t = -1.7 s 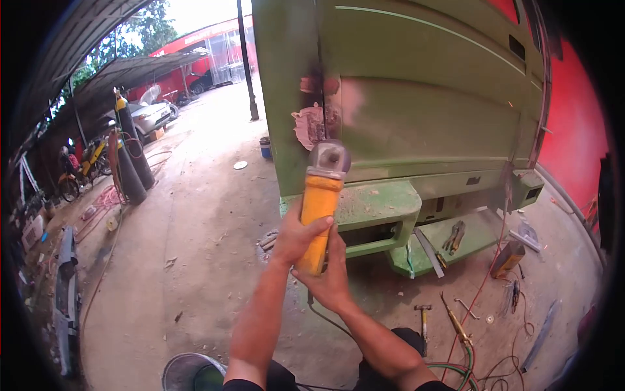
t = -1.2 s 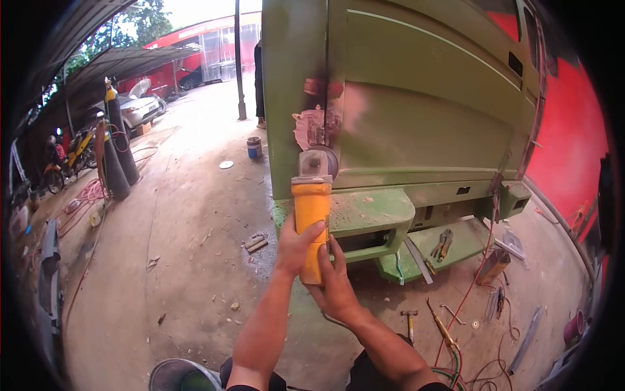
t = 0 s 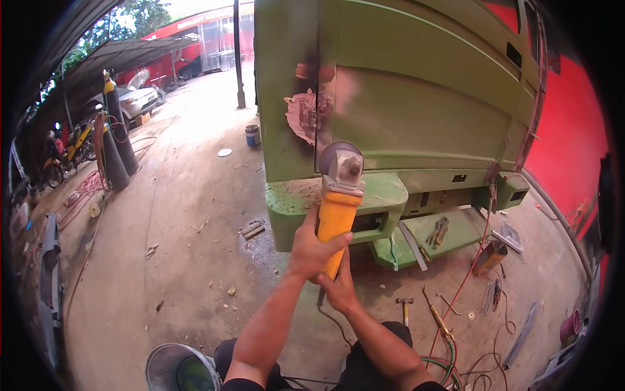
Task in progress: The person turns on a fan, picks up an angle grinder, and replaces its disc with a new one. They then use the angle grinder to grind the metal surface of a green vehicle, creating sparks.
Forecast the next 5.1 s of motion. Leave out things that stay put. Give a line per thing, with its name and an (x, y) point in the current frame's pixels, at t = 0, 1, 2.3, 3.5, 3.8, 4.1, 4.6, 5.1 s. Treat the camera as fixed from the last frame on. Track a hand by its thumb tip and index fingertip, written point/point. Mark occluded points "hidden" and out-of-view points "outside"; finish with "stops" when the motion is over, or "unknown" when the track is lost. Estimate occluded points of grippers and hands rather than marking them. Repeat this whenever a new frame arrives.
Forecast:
yellow angle grinder: (337, 211) (342, 254) (362, 329) (346, 308) (380, 300) hidden hidden hidden
worn grey grinding disc: (341, 161) (351, 194) (372, 320) (353, 300) (384, 293) hidden hidden hidden
open-topped orange tin can: (489, 258) (489, 258) (489, 258) (489, 258) (489, 258) (489, 258) (493, 256) (484, 273)
left hand: (349, 232)/(329, 204) (347, 284)/(333, 246) (342, 338)/(347, 314) (332, 322)/(330, 303) (411, 324)/(410, 320) (487, 280)/(490, 272) (490, 268)/(490, 262) (481, 279)/(482, 277)
right hand: (314, 271)/(342, 233) (324, 305)/(344, 270) outside (465, 336)/(476, 336) (461, 341)/(479, 341) stops

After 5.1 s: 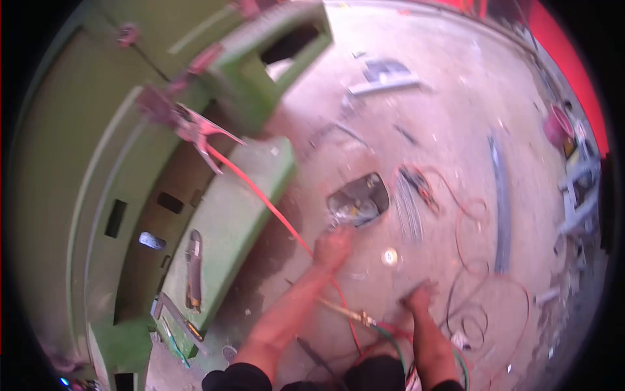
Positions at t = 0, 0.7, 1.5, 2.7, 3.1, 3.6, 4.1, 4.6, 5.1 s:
open-topped orange tin can: (357, 200) (344, 256) (319, 249) hidden hidden (353, 266) (351, 261) (349, 255) (346, 248)
left hand: (348, 233)/(350, 228) (328, 284)/(331, 278) (327, 248)/(335, 245) unknown
right hand: (398, 299)/(431, 276) (398, 299)/(432, 276) (399, 299)/(431, 278) (398, 297)/(433, 276) (399, 298)/(432, 275) (398, 298)/(433, 275) (399, 298)/(432, 275) (399, 298)/(433, 273) (400, 288)/(416, 274)

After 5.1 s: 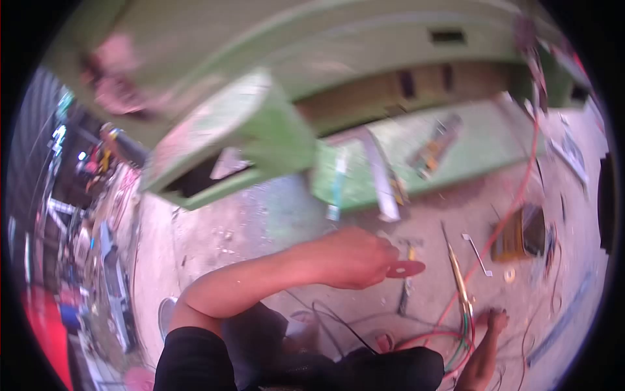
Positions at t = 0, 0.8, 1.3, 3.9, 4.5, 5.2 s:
red abrasive disc: (404, 268) (214, 324) (220, 336) (113, 172) (199, 280) (258, 269)
left hand: (383, 266)/(378, 259) (199, 318)/(198, 300) (208, 338)/(215, 330) (106, 181)/(113, 176) (187, 279)/(189, 275) (241, 266)/(255, 263)

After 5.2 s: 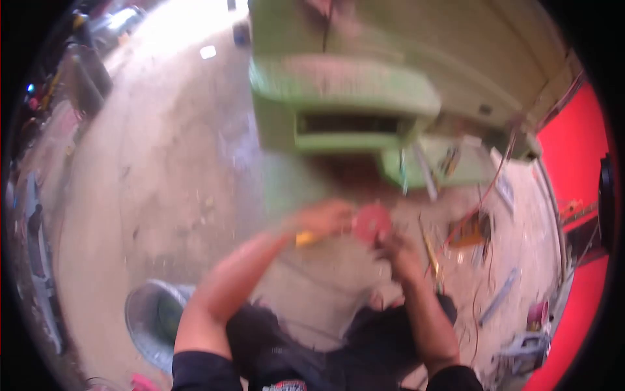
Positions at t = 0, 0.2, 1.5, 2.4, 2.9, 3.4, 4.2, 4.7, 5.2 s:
yellow angle grinder: (311, 237) (311, 237) (367, 248) (351, 262) (351, 272) (347, 268) (356, 240) (343, 248) (366, 254)
worn grey grinding disc: hidden hidden (375, 196) (334, 213) (348, 223) (348, 219) (364, 189) (339, 193) (379, 201)
red abrasive disc: (371, 224) (368, 223) hidden hidden hidden hidden (363, 275) hidden hidden
small metal lock nut: hidden hidden hidden hidden hidden hidden hidden (337, 192) (370, 199)
left hand: (357, 222)/(351, 222) (352, 218)/(350, 224) (380, 257)/(371, 247) (355, 242)/(348, 192) (364, 234)/(365, 201) (363, 226)/(362, 194) (385, 205)/(385, 177) (349, 186)/(330, 164) (375, 215)/(383, 194)
right hand: (381, 231)/(375, 228) (385, 231)/(380, 229) (389, 215)/(385, 211) (368, 228)/(344, 220) (372, 230)/(346, 234) (369, 227)/(345, 227) (378, 199)/(345, 205) (370, 208)/(339, 209) (400, 212)/(364, 213)

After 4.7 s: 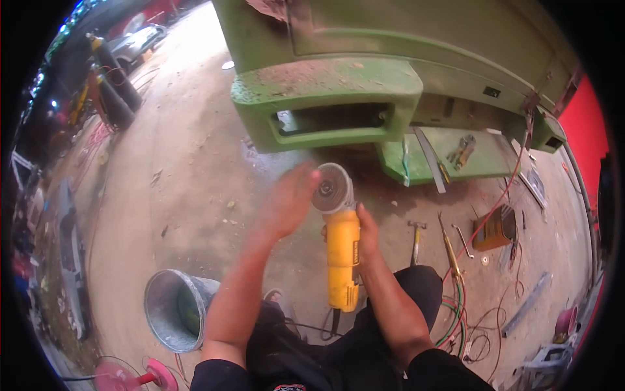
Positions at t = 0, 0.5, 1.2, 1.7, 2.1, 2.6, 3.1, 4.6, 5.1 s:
yellow angle grinder: (342, 244) (363, 250) (361, 250) (359, 252) (359, 251) (369, 249) (365, 245) (372, 249) (373, 249)
worn grey grinding disc: (329, 188) (357, 191) (353, 192) (350, 194) (331, 175) (269, 71) (273, 77) stops
small metal lock nut: (326, 187) (355, 191) (352, 191) (349, 193) (355, 191) (364, 188) (353, 186) (349, 197) (349, 197)
left hand: (322, 178)/(309, 159) (343, 204)/(350, 182) (349, 205)/(341, 179) (349, 203)/(341, 180) (315, 166)/(307, 148) (260, 55)/(250, 49) (344, 173)/(336, 170) (352, 209)/(349, 187) (355, 208)/(351, 186)
right hand: (360, 201)/(330, 204) (390, 204)/(349, 205) (388, 204)/(343, 211) (386, 205)/(342, 213) (384, 207)/(343, 212) (397, 205)/(355, 206) (385, 206)/(371, 190) (376, 226)/(378, 192) (377, 226)/(380, 191)

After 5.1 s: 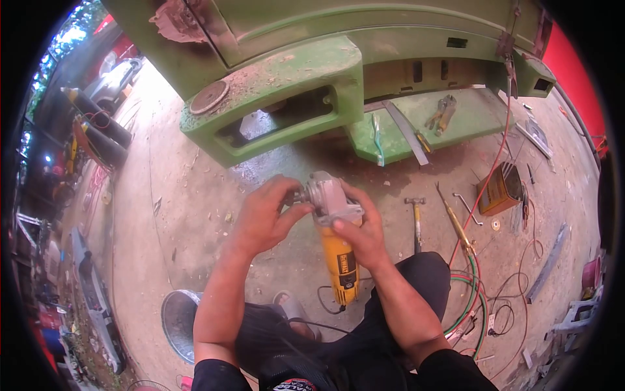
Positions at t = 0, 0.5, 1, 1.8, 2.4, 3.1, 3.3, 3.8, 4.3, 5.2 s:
yellow angle grinder: (337, 244) (337, 241) (364, 230) (436, 231) (348, 237) (357, 232) stops
red abrasive disc: hidden hidden (334, 245) (344, 248) (335, 158) (355, 159) (359, 159) (361, 160) (358, 162) (364, 162)
small metal lock nut: (298, 196) (299, 193) (298, 181) hidden hidden hidden (354, 157) hidden hidden hidden
left hand: (307, 206)/(298, 185) (309, 204)/(299, 185) (321, 186)/(317, 162) (347, 243)/(338, 236) (325, 149)/(325, 127) (305, 139)/(302, 114) (348, 150)/(352, 134) (360, 167)/(363, 157) (361, 163)/(354, 154) (364, 170)/(372, 147)
right hand: (333, 221)/(338, 182) (334, 219)/(338, 181) (381, 200)/(372, 171) (480, 197)/(438, 172) (382, 183)/(334, 182) (390, 181)/(345, 179) (390, 181)/(345, 181) (386, 183)/(342, 188) stops

